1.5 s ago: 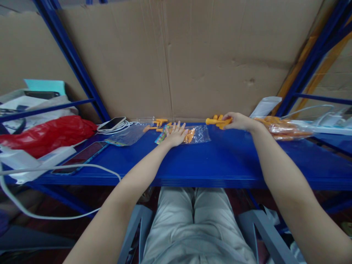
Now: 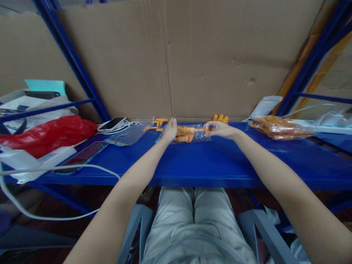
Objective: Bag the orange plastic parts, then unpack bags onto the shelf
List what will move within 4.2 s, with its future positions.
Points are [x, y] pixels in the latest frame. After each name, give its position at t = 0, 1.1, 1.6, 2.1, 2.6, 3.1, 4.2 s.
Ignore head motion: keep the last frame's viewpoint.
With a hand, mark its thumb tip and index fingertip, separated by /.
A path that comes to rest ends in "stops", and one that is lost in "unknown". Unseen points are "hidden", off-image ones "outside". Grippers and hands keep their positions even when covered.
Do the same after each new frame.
clear plastic bag of orange parts: [186, 135] [188, 135] [188, 136] [189, 135] stops
right hand: [204, 135]/[206, 131] [199, 135]/[199, 128] [200, 132]/[200, 133] [203, 130]/[203, 129] [203, 126]/[202, 126] [203, 128]/[204, 129] [197, 133]/[204, 135]

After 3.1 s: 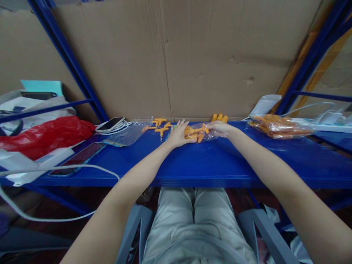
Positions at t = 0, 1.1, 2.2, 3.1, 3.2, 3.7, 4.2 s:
left hand: [196, 141]/[189, 121] [188, 143]/[183, 124] [195, 142]/[192, 125] stops
right hand: [202, 127]/[203, 129] [196, 133]/[203, 135] [203, 128]/[204, 128] [200, 139]/[201, 139] [200, 140]/[200, 140] [202, 137]/[205, 136] [209, 130]/[207, 131]

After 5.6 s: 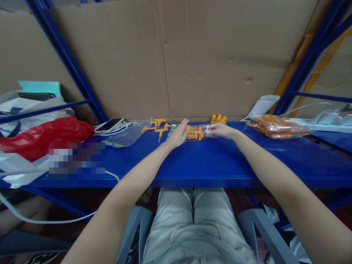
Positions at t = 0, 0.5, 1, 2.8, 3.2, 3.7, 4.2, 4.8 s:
clear plastic bag of orange parts: [191, 133] [188, 133] [189, 132] [189, 133] [190, 136] [190, 136] [190, 139] [191, 142]
left hand: [188, 127]/[189, 120] [171, 121]/[175, 122] [176, 127]/[175, 122] unknown
right hand: [203, 133]/[201, 131] [204, 133]/[200, 131] [204, 133]/[198, 132] [204, 129]/[206, 132] [208, 125]/[208, 128] [208, 127]/[209, 130] [208, 126]/[208, 128] [204, 129]/[208, 134]

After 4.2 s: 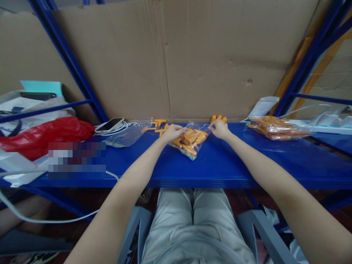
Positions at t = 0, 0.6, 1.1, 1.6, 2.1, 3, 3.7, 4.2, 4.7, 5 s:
clear plastic bag of orange parts: [190, 139] [191, 142] [192, 142] [192, 142] [192, 143] [197, 143] stops
left hand: [186, 129]/[185, 134] [183, 135]/[179, 133] [181, 131]/[181, 134] [183, 130]/[181, 129] [179, 130]/[180, 127] [182, 130]/[180, 128] [181, 130]/[179, 127] [183, 131]/[181, 128] stops

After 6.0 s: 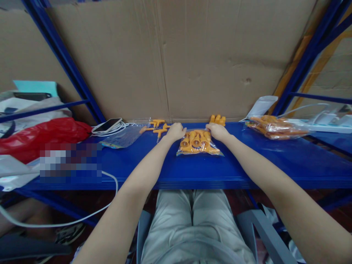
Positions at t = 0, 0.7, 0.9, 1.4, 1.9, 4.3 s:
left hand: [184, 129]/[182, 132] [188, 130]/[189, 129] [188, 132]/[196, 132] [201, 134]/[197, 135] [200, 135]/[198, 137] unknown
right hand: [210, 129]/[206, 132] [208, 129]/[205, 131] [208, 129]/[206, 131] [209, 127]/[207, 130] [202, 133]/[195, 133] [203, 127]/[203, 132]

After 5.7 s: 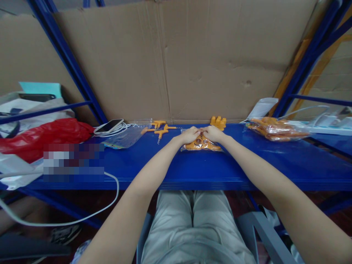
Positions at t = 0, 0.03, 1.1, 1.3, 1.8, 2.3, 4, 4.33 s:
left hand: [198, 131]/[200, 132] [198, 131]/[200, 132] [195, 130]/[190, 133] [195, 130]/[190, 133] [194, 130]/[190, 134] [191, 127]/[188, 129] [194, 128]/[190, 131] [194, 129]/[190, 131]
right hand: [204, 132]/[199, 132] [204, 132]/[199, 132] [206, 131]/[203, 131] [206, 131]/[206, 131] [208, 129]/[205, 130] [208, 127]/[207, 129] [206, 131]/[203, 132] [207, 130]/[205, 131]

